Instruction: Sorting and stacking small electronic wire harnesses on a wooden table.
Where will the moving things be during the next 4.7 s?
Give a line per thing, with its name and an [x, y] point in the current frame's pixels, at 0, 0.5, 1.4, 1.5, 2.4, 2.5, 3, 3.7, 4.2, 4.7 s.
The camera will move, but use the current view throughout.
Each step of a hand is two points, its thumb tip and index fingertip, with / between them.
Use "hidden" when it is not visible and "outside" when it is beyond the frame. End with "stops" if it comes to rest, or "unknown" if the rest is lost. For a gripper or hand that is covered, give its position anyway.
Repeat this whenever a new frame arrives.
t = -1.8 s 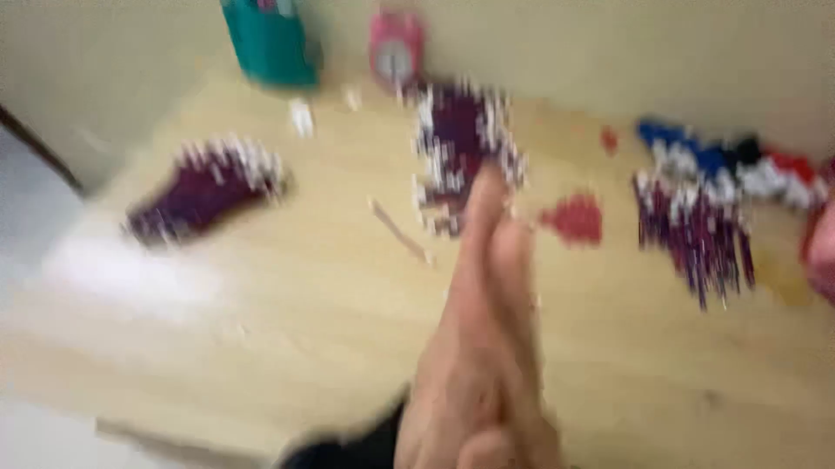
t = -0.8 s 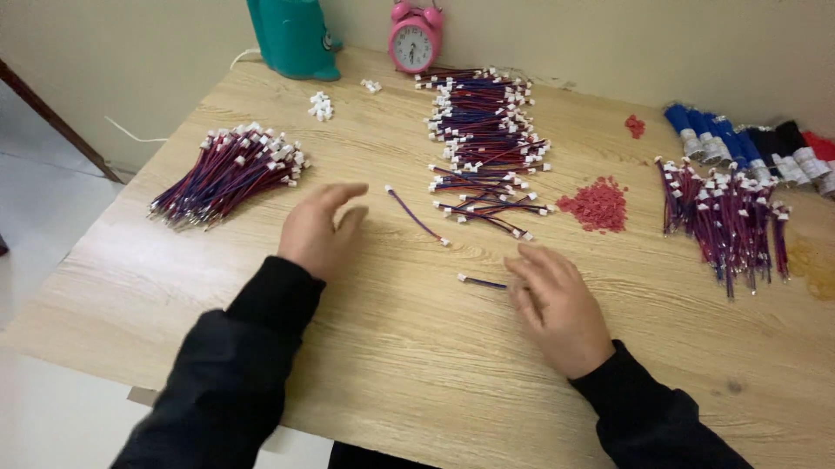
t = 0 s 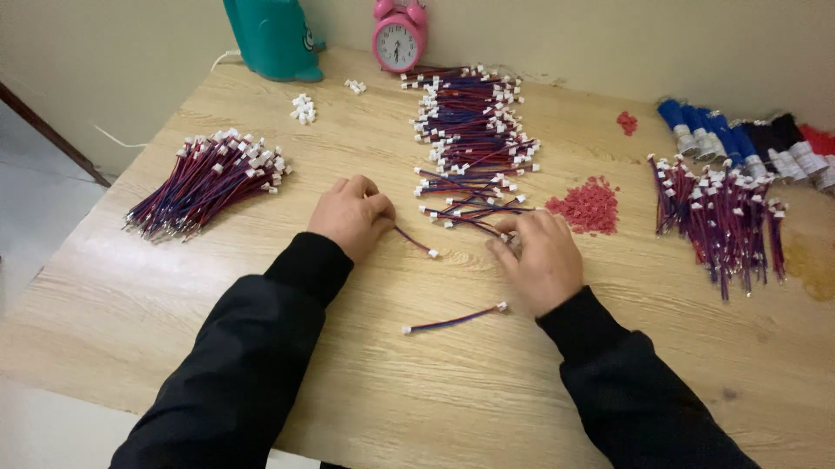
red and blue wire harness with white connectors: [402, 233] [466, 280] stops
red and blue wire harness with white connectors: [475, 224] [472, 220] [474, 222] [475, 220] [475, 216] [475, 216] [481, 208] [458, 207] [465, 208] [467, 217]
left hand: [391, 223]/[388, 213] [439, 216]/[434, 201] [428, 217]/[429, 206] [427, 215]/[430, 206] [425, 215]/[430, 206] [426, 215]/[430, 207] [425, 212]/[428, 205] [425, 210]/[422, 198] [426, 211]/[422, 198] [435, 218]/[430, 201]
right hand: [491, 245]/[497, 231] [508, 225]/[508, 219] [590, 235]/[580, 226] [591, 239]/[579, 230] [563, 231]/[562, 224] [560, 231]/[560, 224] [567, 200]/[572, 202] [443, 215]/[446, 196] [445, 221]/[447, 203] [442, 223]/[441, 212]

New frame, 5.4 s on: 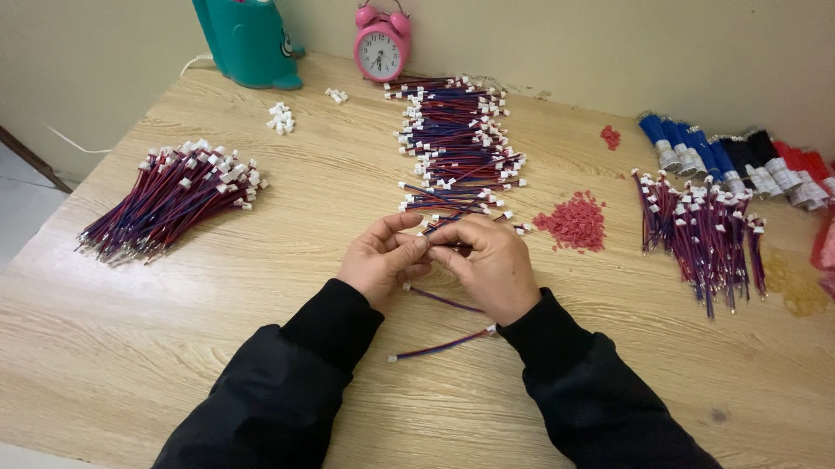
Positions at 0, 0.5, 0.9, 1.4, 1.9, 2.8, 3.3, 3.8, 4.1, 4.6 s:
red and blue wire harness with white connectors: [459, 244] [460, 242] [460, 248] [461, 246] [461, 247] [468, 308] stops
red and blue wire harness with white connectors: [467, 242] [467, 242] [467, 242] [467, 242] [467, 242] [467, 242] [457, 226] [459, 231] [464, 229] [464, 237]
left hand: [423, 242]/[417, 221] [423, 237]/[414, 218] [426, 241]/[420, 221] [427, 241]/[424, 221] [427, 240]/[422, 217] [406, 230]/[409, 215] [408, 223]/[406, 204] [410, 225]/[425, 227] [422, 243]/[425, 235] [409, 242]/[414, 234]
right hand: [428, 250]/[429, 238] [437, 245]/[437, 233] [432, 249]/[429, 238] [429, 250]/[429, 240] [434, 250]/[429, 236] [487, 238]/[489, 225] [480, 238]/[487, 236] [486, 235]/[493, 234] [490, 238]/[492, 231] [598, 261]/[599, 252]

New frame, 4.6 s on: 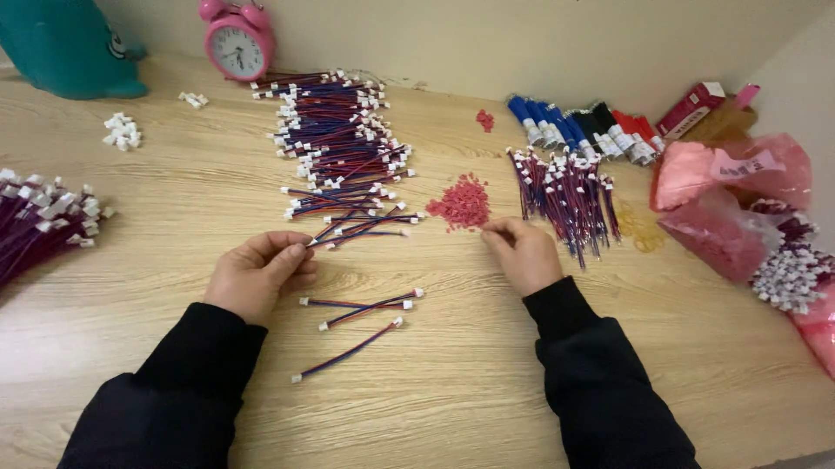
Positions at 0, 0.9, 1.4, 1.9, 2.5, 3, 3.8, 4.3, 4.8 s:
red and blue wire harness with white connectors: [359, 236] [358, 235] [359, 236] [358, 235] [358, 236] [360, 237] [340, 241] [337, 243] [346, 244]
left hand: [300, 251]/[305, 241] [303, 250]/[308, 240] [306, 250]/[309, 240] [305, 250]/[309, 241] [305, 251]/[310, 241] [307, 250]/[310, 240] [310, 248]/[312, 238] [309, 246]/[302, 225] [315, 252]/[306, 226]
right hand: [485, 237]/[485, 229] [449, 227]/[452, 224] [450, 228]/[439, 222] [439, 228]/[434, 222] [447, 225]/[445, 218] [437, 227]/[444, 228] [324, 250]/[321, 235] [312, 249]/[311, 238] [313, 255]/[312, 238]

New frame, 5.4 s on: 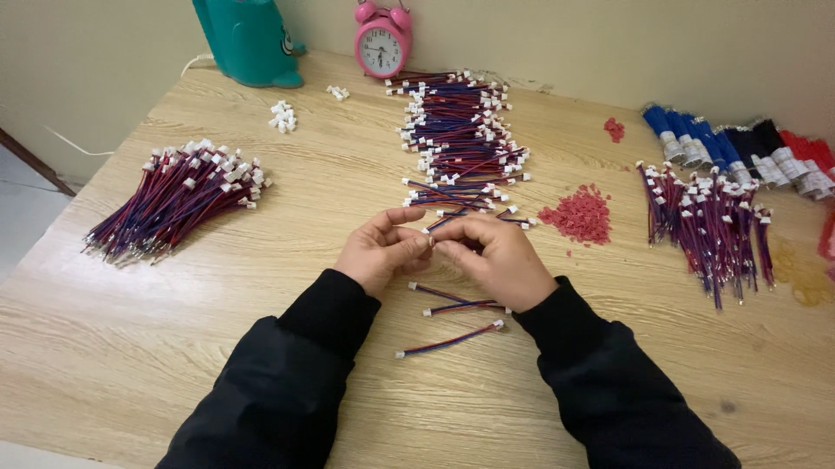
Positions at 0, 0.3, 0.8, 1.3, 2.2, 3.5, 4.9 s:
red and blue wire harness with white connectors: [463, 244] [467, 248] [464, 285] [467, 311] stops
red and blue wire harness with white connectors: hidden hidden hidden [475, 224] [469, 249] [463, 246] [466, 237]
left hand: [427, 242]/[421, 214] [434, 246]/[430, 220] [427, 264]/[430, 241] [422, 250]/[423, 235] [431, 245]/[427, 239] [425, 236]/[425, 228] [424, 235]/[418, 216]
right hand: [437, 246]/[432, 236] [442, 250]/[437, 240] [473, 236]/[469, 229] [472, 229]/[475, 223] [471, 249]/[473, 243] [474, 237]/[471, 225] [432, 243]/[432, 232]

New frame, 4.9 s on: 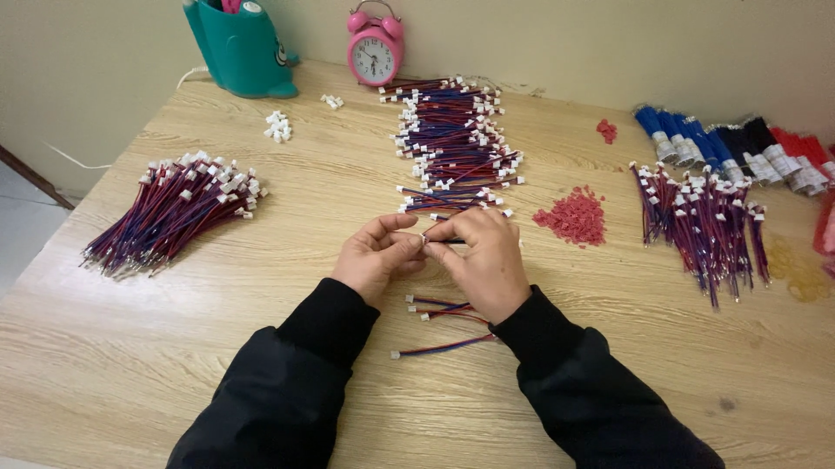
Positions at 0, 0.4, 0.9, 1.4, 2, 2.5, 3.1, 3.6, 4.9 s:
red and blue wire harness with white connectors: [459, 241] [459, 243] [461, 251] [468, 310] stops
red and blue wire harness with white connectors: hidden hidden hidden [472, 227] [455, 249] [463, 253] [462, 254] [459, 259] [457, 242]
left hand: [418, 240]/[412, 221] [419, 242]/[412, 221] [426, 248]/[422, 222] [430, 264]/[431, 254] [415, 238]/[417, 233] [415, 242]/[418, 238] [417, 243]/[419, 239] [417, 239]/[419, 236] [423, 242]/[418, 222]
right hand: [426, 248]/[425, 237] [427, 248]/[421, 238] [435, 254]/[426, 242] [486, 241]/[492, 226] [480, 251]/[485, 247] [598, 260]/[589, 249] [576, 251]/[582, 250] [532, 240]/[535, 231] [428, 248]/[427, 237]

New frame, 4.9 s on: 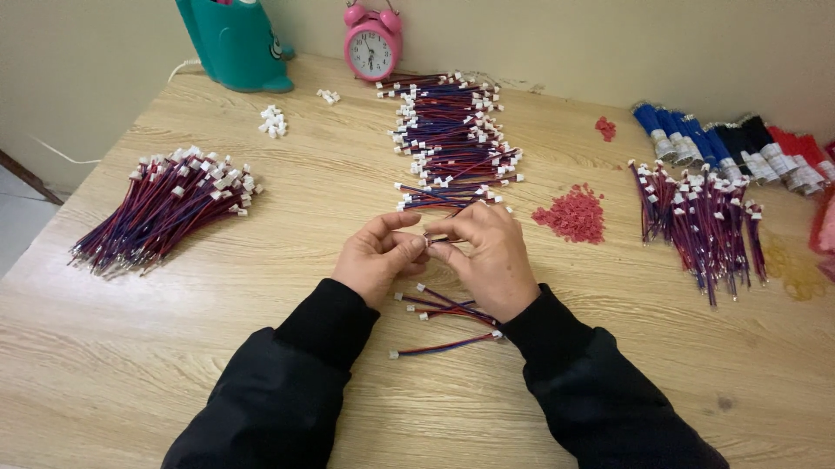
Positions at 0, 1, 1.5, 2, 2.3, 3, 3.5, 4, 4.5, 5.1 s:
red and blue wire harness with white connectors: [457, 241] [458, 248] [465, 255] [470, 285] [467, 298] stops
red and blue wire harness with white connectors: hidden hidden hidden [467, 231] [469, 236] [461, 256] [457, 247] stops
left hand: [422, 240]/[416, 219] [420, 243]/[415, 217] [429, 248]/[426, 219] [428, 257]/[428, 259] [420, 252]/[420, 233] [423, 251]/[423, 240] [420, 257]/[422, 242] [418, 249]/[418, 237] stops
right hand: [428, 247]/[426, 236] [426, 249]/[423, 239] [437, 256]/[427, 242] [484, 234]/[484, 222] [477, 235]/[478, 228] [518, 227]/[517, 223] [568, 239]/[553, 233] [569, 245]/[557, 238] [546, 239]/[546, 232] [517, 228]/[523, 225]

